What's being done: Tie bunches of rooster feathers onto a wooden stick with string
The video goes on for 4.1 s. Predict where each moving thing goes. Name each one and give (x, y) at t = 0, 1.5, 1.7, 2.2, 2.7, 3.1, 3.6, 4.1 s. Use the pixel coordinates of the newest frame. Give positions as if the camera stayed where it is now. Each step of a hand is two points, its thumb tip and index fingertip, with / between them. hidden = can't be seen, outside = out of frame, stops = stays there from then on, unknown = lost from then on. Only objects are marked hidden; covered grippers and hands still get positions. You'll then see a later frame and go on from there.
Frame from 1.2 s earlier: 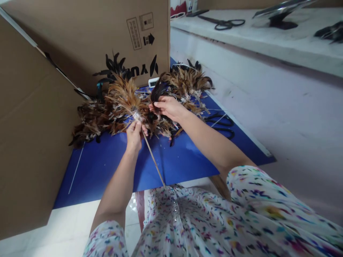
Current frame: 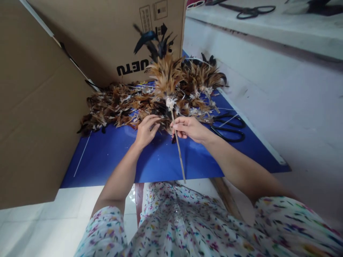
left hand: (159, 125)/(161, 120) (107, 120)/(102, 122) (110, 121)/(108, 121) (120, 121)/(118, 124) (113, 119)/(112, 123) (109, 126)/(106, 120) (119, 130)/(115, 137) (121, 135)/(120, 139)

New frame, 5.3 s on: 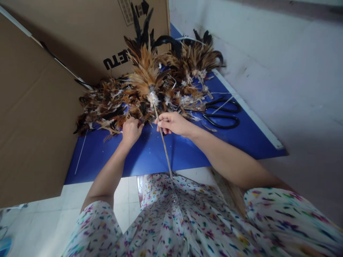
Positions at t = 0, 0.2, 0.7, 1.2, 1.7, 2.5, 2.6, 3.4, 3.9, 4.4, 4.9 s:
wooden stick with tied feathers: (152, 94) (152, 94) (151, 95) (148, 100) (147, 101) (147, 104) (147, 104) (111, 102) (105, 105) (113, 106) (131, 108)
brown feather bunch: (136, 112) (136, 109) (137, 99) (140, 96) (140, 97) hidden hidden hidden hidden hidden hidden
brown feather bunch: hidden hidden hidden hidden hidden hidden hidden hidden (134, 115) (135, 114) (147, 107)
left hand: (143, 124)/(141, 126) (138, 120)/(137, 122) (144, 109)/(141, 113) (149, 107)/(145, 111) (150, 109)/(144, 113) (150, 108)/(151, 111) (150, 108)/(151, 110) (118, 105)/(118, 110) (111, 107)/(112, 111) (118, 109)/(118, 112) (134, 112)/(133, 115)
right hand: (158, 124)/(156, 125) (158, 124)/(156, 126) (156, 126)/(154, 127) (154, 129)/(155, 131) (152, 131)/(155, 133) (151, 132)/(154, 133) (150, 132)/(154, 133) (158, 123)/(156, 123) (132, 126)/(134, 126) (130, 130)/(133, 128) (141, 113)/(146, 113)

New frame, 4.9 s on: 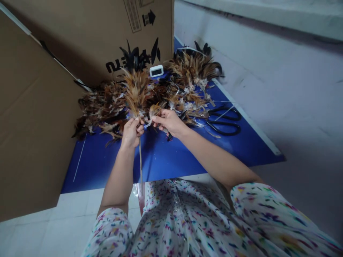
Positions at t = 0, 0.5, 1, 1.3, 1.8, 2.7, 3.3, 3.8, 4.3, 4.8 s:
wooden stick with tied feathers: (138, 113) (149, 115) (150, 116) (151, 116) (153, 115) (156, 119) (156, 119) (155, 118) (151, 115) (135, 112)
left hand: (141, 117)/(140, 120) (151, 121)/(150, 123) (154, 122)/(151, 126) (155, 121)/(153, 126) (156, 122)/(153, 128) (151, 118)/(155, 124) (157, 122)/(158, 128) (157, 124)/(159, 128) (153, 121)/(154, 127) (137, 116)/(140, 121)
right hand: (149, 118)/(154, 118) (151, 117)/(156, 118) (153, 117)/(156, 118) (153, 118)/(157, 119) (153, 121)/(157, 123) (151, 118)/(159, 123) (152, 120)/(155, 124) (150, 121)/(157, 127) (150, 118)/(155, 125) (171, 104)/(175, 108)

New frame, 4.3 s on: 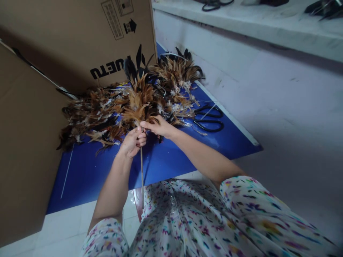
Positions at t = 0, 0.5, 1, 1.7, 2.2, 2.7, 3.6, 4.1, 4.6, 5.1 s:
wooden stick with tied feathers: (140, 120) (123, 118) (126, 119) (130, 121) (131, 120) (133, 117) (139, 118) (141, 118) (144, 120) (138, 119)
brown feather bunch: hidden (161, 102) (160, 97) (130, 114) (131, 112) (134, 110) hidden hidden hidden hidden
left hand: (143, 125)/(144, 131) (126, 122)/(129, 126) (130, 121)/(133, 127) (133, 123)/(134, 131) (137, 124)/(137, 129) (138, 125)/(136, 129) unknown
right hand: (139, 123)/(145, 129) (159, 107)/(163, 111) (159, 106)/(165, 108) (128, 125)/(133, 128) (129, 125)/(135, 125) (130, 124)/(137, 122) (128, 117)/(135, 118) (131, 112)/(138, 120) (137, 118)/(140, 126) (138, 117)/(142, 122)

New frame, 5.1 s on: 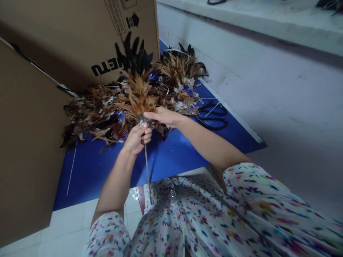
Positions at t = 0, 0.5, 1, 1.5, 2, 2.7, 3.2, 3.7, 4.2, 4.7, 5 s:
wooden stick with tied feathers: (143, 116) (134, 117) (140, 119) (143, 119) (142, 119) (140, 119) (135, 117) (136, 117) (138, 117) (142, 120) (143, 120)
brown feather bunch: hidden (178, 121) (176, 107) (145, 112) (144, 112) hidden hidden hidden hidden hidden hidden
left hand: (150, 123)/(146, 128) (142, 120)/(139, 125) (149, 122)/(144, 128) (149, 126)/(147, 129) (149, 123)/(148, 129) (146, 121)/(143, 127) (140, 118)/(137, 125) (141, 118)/(140, 124) (143, 119)/(142, 125) (151, 122)/(145, 129) (151, 122)/(144, 129)
right hand: (143, 115)/(147, 120) (185, 121)/(182, 120) (171, 115)/(176, 114) (144, 122)/(148, 118) (144, 122)/(146, 120) (163, 114)/(165, 114) (169, 126)/(170, 127) (165, 126)/(166, 129) (156, 136)/(162, 134) (163, 128)/(163, 130) (161, 128)/(162, 129)

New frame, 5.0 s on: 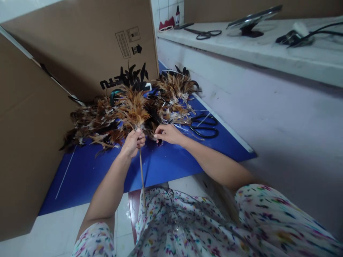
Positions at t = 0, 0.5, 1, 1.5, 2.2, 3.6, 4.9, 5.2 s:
wooden stick with tied feathers: (138, 126) (136, 125) (137, 125) (137, 125) (139, 126) (139, 126) (143, 128) (146, 128)
short white string piece: hidden (179, 126) (179, 126) (174, 130) (180, 134) (180, 134) hidden hidden
white tying string: hidden hidden hidden hidden (187, 107) (182, 101) (157, 121) (158, 121)
left hand: (145, 127)/(139, 134) (142, 127)/(138, 132) (144, 128)/(139, 133) (144, 129)/(138, 133) (145, 129)/(139, 133) (146, 129)/(140, 134) (149, 130)/(147, 136) (151, 131)/(150, 137)
right hand: (155, 135)/(156, 135) (196, 109)/(189, 109) (182, 126)/(183, 128) (179, 136)/(178, 136) (188, 110)/(187, 112) (188, 92)/(184, 89) (156, 132)/(154, 133) (158, 132)/(157, 135)

